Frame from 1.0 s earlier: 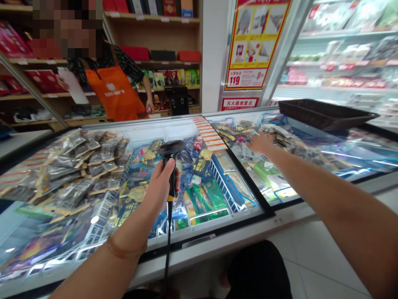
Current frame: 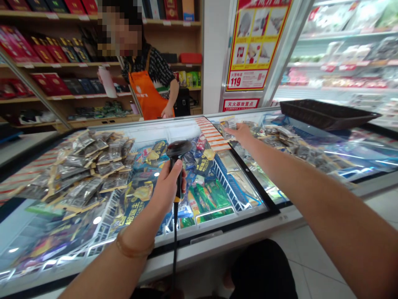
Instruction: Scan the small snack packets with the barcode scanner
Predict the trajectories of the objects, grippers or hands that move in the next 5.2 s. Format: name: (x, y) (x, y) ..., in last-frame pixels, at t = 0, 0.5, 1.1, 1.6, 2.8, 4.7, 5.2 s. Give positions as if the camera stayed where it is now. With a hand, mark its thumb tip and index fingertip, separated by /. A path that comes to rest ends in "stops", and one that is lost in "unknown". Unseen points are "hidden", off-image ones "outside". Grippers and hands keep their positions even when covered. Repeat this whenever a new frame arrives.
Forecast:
black corded barcode scanner: (178, 161) (182, 163) (191, 166) (186, 164) (10, 211) (185, 162) (180, 162)
small tan-edged snack packet: hidden (194, 140) (193, 140) (195, 140) (115, 160) hidden hidden
left hand: (184, 160)/(180, 168) (190, 166)/(186, 174) (198, 171)/(192, 178) (193, 167)/(188, 175) (4, 199)/(31, 207) (192, 164)/(189, 173) (189, 163)/(184, 172)

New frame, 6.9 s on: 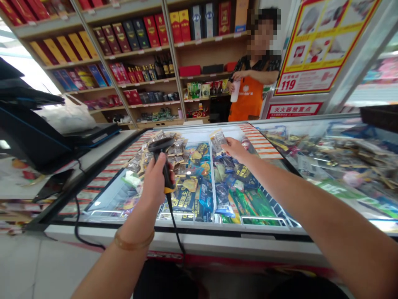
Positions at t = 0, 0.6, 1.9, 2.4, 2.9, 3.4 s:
black corded barcode scanner: (162, 157) (140, 162) (234, 159) (237, 161) (239, 161) (232, 156)
small tan-edged snack packet: (218, 141) (171, 148) hidden hidden hidden hidden
small tan-edged snack packet: hidden hidden (287, 136) (241, 140) stops
left hand: (167, 151)/(167, 159) (144, 156)/(146, 165) (243, 160)/(235, 168) (247, 165)/(238, 171) (248, 166)/(239, 171) (240, 159)/(233, 166)
right hand: (219, 146)/(220, 143) (177, 153)/(174, 145) (282, 135)/(287, 136) (241, 140)/(243, 141) stops

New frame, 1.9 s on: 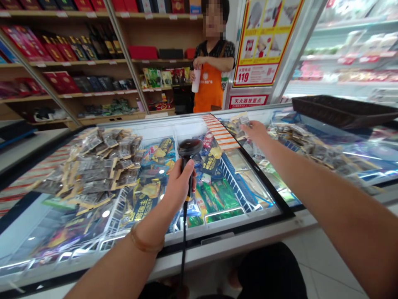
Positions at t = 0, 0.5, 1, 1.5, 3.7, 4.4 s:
small tan-edged snack packet: (241, 126) (200, 133) (199, 134) (200, 136) hidden hidden
left hand: (196, 159)/(191, 168) (201, 164)/(195, 171) (203, 164)/(196, 170) (193, 158)/(189, 166) (192, 154)/(189, 163) (200, 159)/(193, 167)
right hand: (237, 126)/(241, 127) (199, 134)/(202, 134) stops

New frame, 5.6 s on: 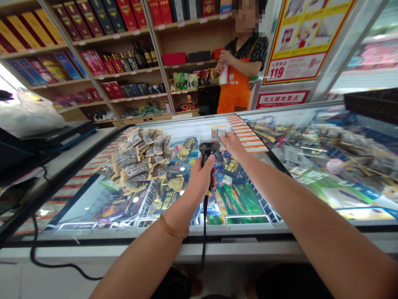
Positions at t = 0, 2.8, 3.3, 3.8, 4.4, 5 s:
black corded barcode scanner: (207, 156) (192, 159) (190, 158) (191, 158) (197, 159) (199, 160)
small tan-edged snack packet: hidden hidden hidden (237, 121) (206, 137) (207, 136)
left hand: (217, 153)/(211, 163) (199, 159)/(194, 168) (197, 159)/(194, 166) (198, 159)/(196, 167) (203, 162)/(199, 169) (205, 163)/(201, 169)

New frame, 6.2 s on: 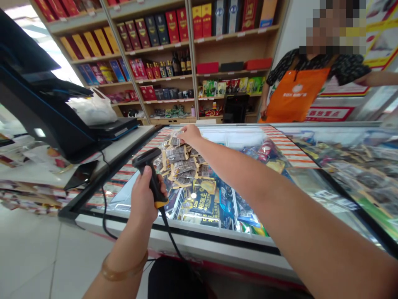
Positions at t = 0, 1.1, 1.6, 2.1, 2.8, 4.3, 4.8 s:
black corded barcode scanner: (149, 170) (249, 167) (249, 166) (252, 168) (261, 170) (164, 174) (226, 162)
small tan-edged snack packet: hidden hidden hidden (282, 137) hidden (179, 136) hidden
left hand: (151, 163)/(155, 172) (259, 167)/(249, 175) (260, 167)/(249, 174) (262, 170)/(252, 177) (271, 178)/(258, 180) (170, 171)/(169, 181) (235, 159)/(227, 167)
right hand: (177, 137)/(179, 132) (324, 162)/(350, 164) unknown

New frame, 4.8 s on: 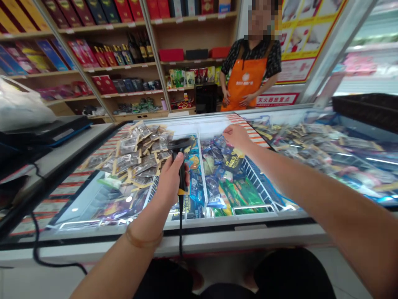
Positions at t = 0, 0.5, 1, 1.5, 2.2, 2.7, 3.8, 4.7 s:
black corded barcode scanner: (179, 155) (206, 158) (200, 156) (204, 155) (208, 157) (164, 157) (168, 149) (204, 149)
small tan-edged snack packet: hidden hidden (238, 127) (211, 135) (211, 135) (207, 142) hidden hidden
left hand: (185, 151)/(183, 160) (212, 156)/(206, 167) (208, 156)/(203, 163) (210, 159)/(206, 164) (214, 162)/(208, 167) (170, 155)/(170, 162) (171, 144)/(171, 153) (212, 146)/(207, 154)
right hand: (224, 134)/(223, 135) (284, 158)/(295, 155) (237, 122)/(237, 120) (211, 131)/(212, 134) (212, 129)/(212, 133) (209, 135)/(213, 134) unknown

